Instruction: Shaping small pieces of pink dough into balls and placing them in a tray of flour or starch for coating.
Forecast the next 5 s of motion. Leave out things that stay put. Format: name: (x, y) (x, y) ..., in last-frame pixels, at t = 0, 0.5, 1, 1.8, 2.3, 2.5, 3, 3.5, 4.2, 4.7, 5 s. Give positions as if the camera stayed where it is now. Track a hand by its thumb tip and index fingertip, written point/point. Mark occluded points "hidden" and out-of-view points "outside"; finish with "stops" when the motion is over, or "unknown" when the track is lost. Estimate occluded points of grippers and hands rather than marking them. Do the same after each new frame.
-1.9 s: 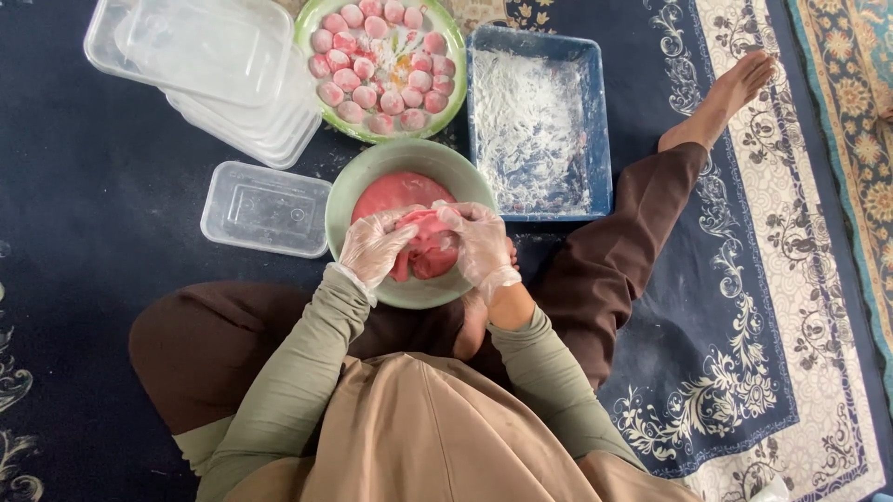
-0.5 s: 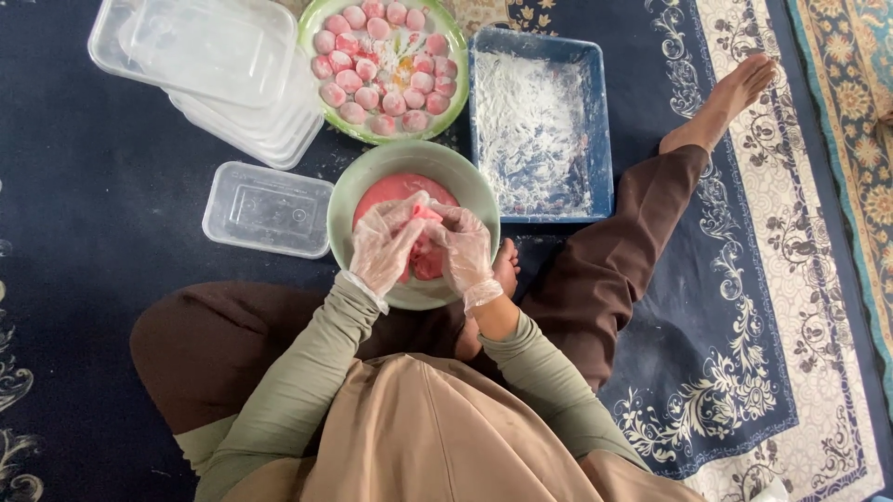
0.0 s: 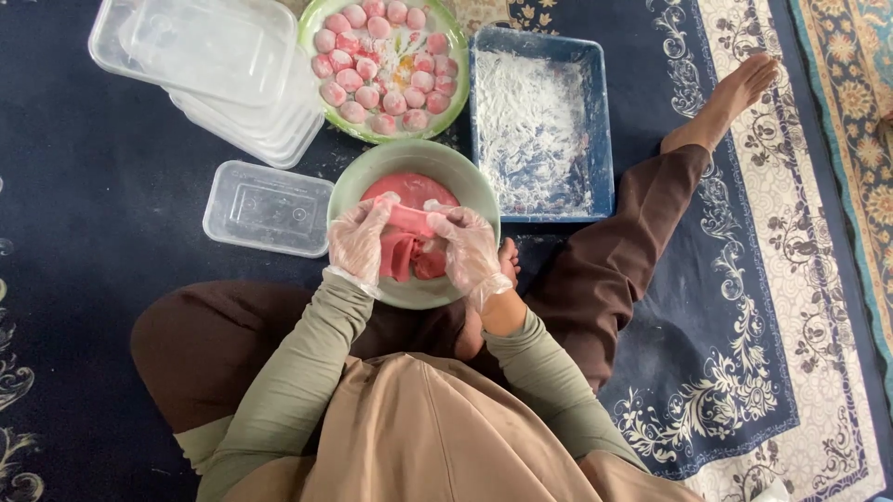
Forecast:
small piece of pink dough: (410, 220) (410, 211) (426, 223) (423, 228) (423, 218) (417, 218) (424, 232) (416, 229) (424, 216) stops
left hand: (404, 195)/(402, 201) (423, 222)/(415, 197) (430, 230)/(424, 201) (436, 239)/(403, 170) (436, 234)/(424, 213) (427, 224)/(417, 214) (423, 223)/(424, 232) (439, 244)/(429, 244) (429, 229)/(419, 205) (428, 240)/(421, 202) (434, 223)/(438, 214)
right hand: (428, 216)/(437, 213) (446, 216)/(426, 208) (424, 217)/(427, 223) (407, 221)/(417, 209) (435, 218)/(442, 226) (423, 215)/(429, 218) (430, 213)/(431, 223) (427, 216)/(435, 227) (424, 215)/(434, 206) (432, 220)/(438, 202) (425, 218)/(433, 209)

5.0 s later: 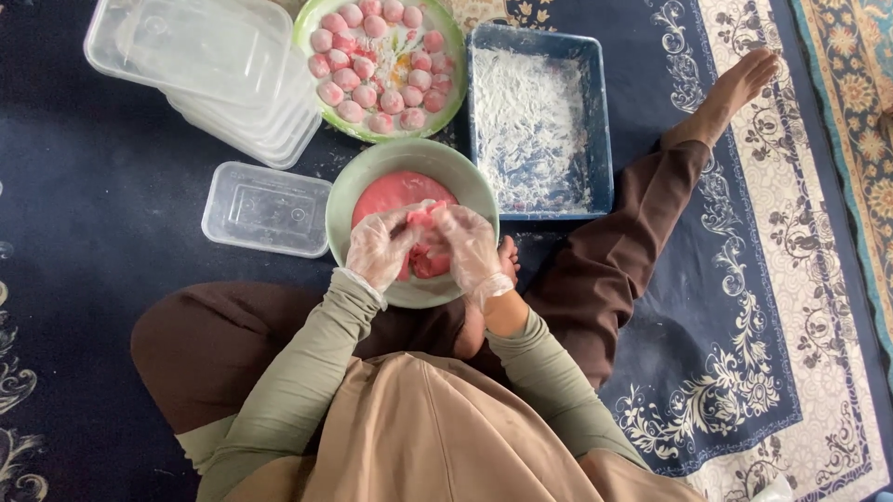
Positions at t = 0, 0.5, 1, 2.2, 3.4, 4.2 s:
small piece of pink dough: (424, 216) (403, 218) (412, 226) (419, 225) (415, 224) (425, 211)
left hand: (432, 222)/(436, 213) (410, 206)/(417, 203) (408, 209)/(412, 205) (428, 228)/(421, 209) (427, 231)/(417, 204) (424, 221)/(415, 187)
right hand: (422, 218)/(430, 208) (417, 235)/(406, 212) (398, 241)/(412, 203) (438, 214)/(440, 223) (415, 226)/(421, 205) (426, 212)/(438, 188)

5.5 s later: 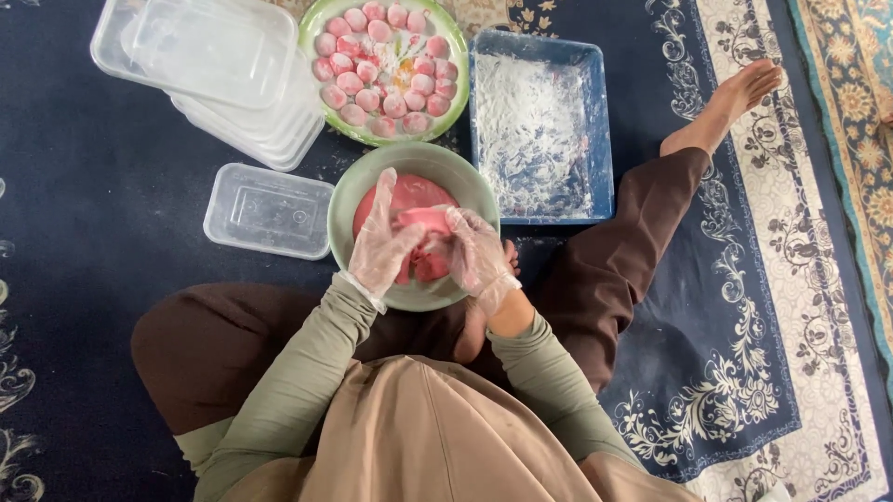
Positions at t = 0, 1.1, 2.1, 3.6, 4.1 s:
small piece of pink dough: (426, 220) (433, 235) (414, 217) (429, 232) (409, 228)
left hand: (415, 222)/(388, 173) (426, 235)/(407, 174) (412, 220)/(388, 168) (431, 238)/(408, 181) (411, 222)/(378, 183)
right hand: (449, 207)/(446, 217) (433, 204)/(436, 215) (431, 230)/(433, 203) (417, 235)/(431, 214) (420, 239)/(419, 215)

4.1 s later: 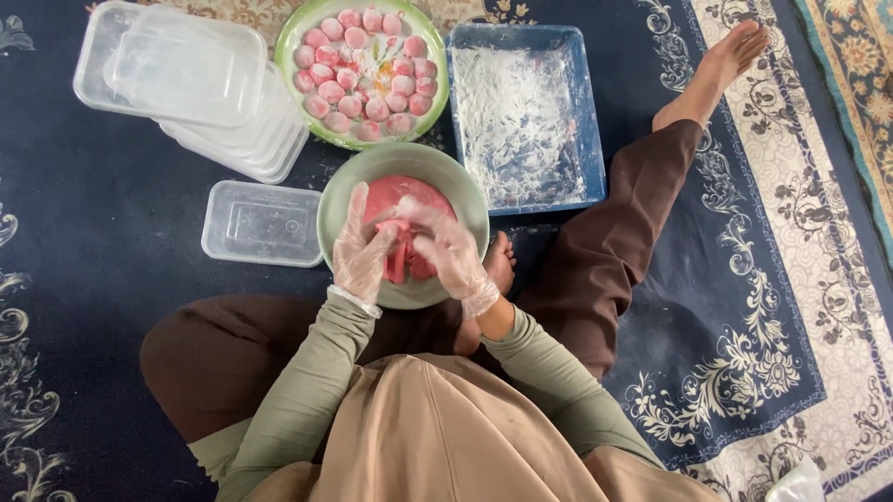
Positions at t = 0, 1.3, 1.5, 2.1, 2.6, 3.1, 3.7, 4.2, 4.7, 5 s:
small piece of pink dough: (393, 229) (395, 226) (406, 232) (415, 242) (418, 266) (415, 258) (411, 247) (413, 258) (407, 240) (396, 238)
left hand: (396, 223)/(362, 188) (393, 227)/(358, 185) (399, 228)/(365, 187) (432, 249)/(422, 226) (420, 273)/(417, 242) (414, 263)/(410, 233) (415, 251)/(396, 219) (414, 271)/(394, 219) (397, 250)/(390, 211) (401, 251)/(385, 208)
right hand: (404, 239)/(401, 215) (412, 229)/(417, 209) (409, 231)/(411, 222) (427, 247)/(418, 233) (410, 259)/(416, 251) (414, 262)/(420, 257) (406, 257)/(417, 241) (410, 252)/(417, 234) (418, 231)/(426, 229) (403, 251)/(402, 235)

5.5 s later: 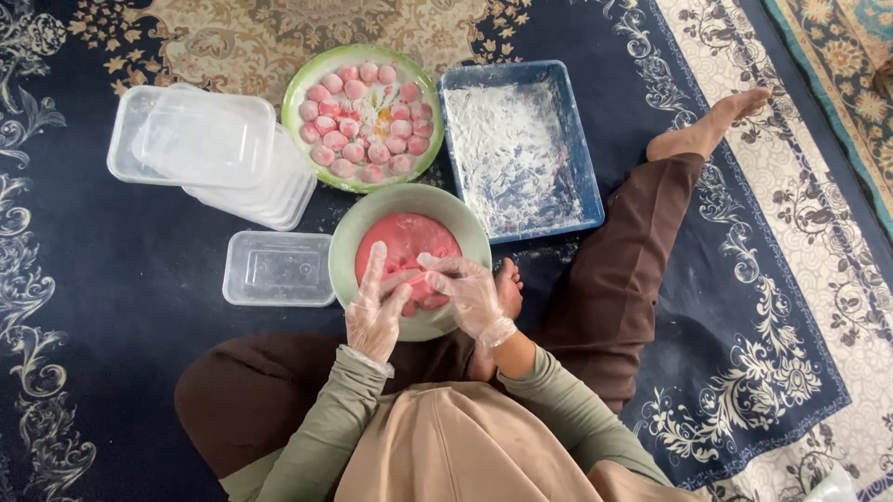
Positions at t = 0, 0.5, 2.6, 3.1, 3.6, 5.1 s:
small piece of pink dough: (414, 283) (394, 278) hidden hidden hidden hidden
left hand: (406, 286)/(378, 243) (391, 277)/(358, 239) (412, 277)/(429, 263) (379, 280)/(395, 204) (367, 265)/(394, 211) (351, 274)/(366, 234)
right hand: (413, 274)/(420, 266) (407, 294)/(401, 273) (418, 263)/(428, 209) (383, 292)/(393, 228) (380, 298)/(380, 231) (388, 291)/(379, 225)

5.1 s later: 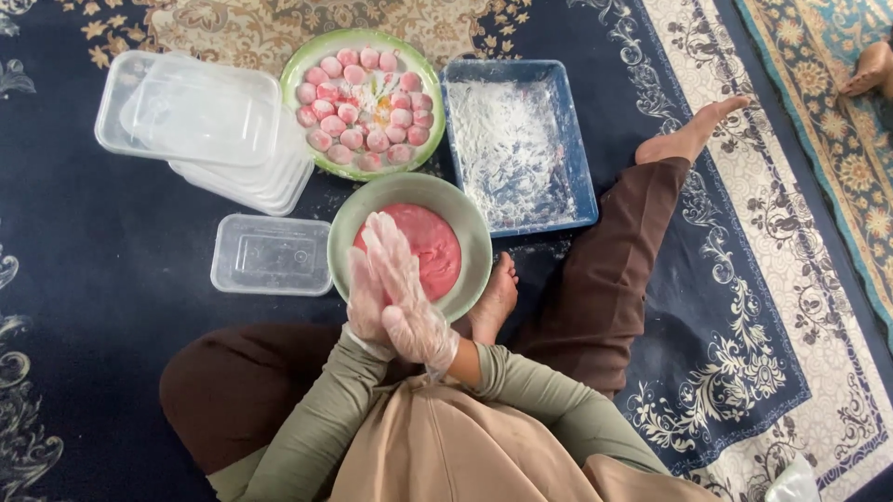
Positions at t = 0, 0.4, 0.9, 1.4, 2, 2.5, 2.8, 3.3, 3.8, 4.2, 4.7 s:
small piece of pink dough: hidden hidden hidden hidden hidden (398, 297) hidden hidden hidden (517, 179) (477, 133)
left hand: (357, 261)/(374, 221) (354, 269)/(367, 216) (398, 301)/(384, 231) (411, 265)/(405, 213) (421, 269)/(397, 217) (371, 267)/(382, 226) (413, 278)/(406, 252) (405, 270)/(398, 234) (423, 268)/(402, 224) (396, 232)/(382, 190) (401, 234)/(395, 193)
right hand: (405, 277)/(395, 210) (363, 318)/(359, 244) (394, 300)/(393, 231) (392, 305)/(387, 240) (396, 325)/(384, 250) (396, 313)/(389, 242) (406, 262)/(401, 200) (420, 252)/(410, 206) (430, 271)/(405, 269) (528, 149)/(521, 162) (524, 106)/(516, 114)

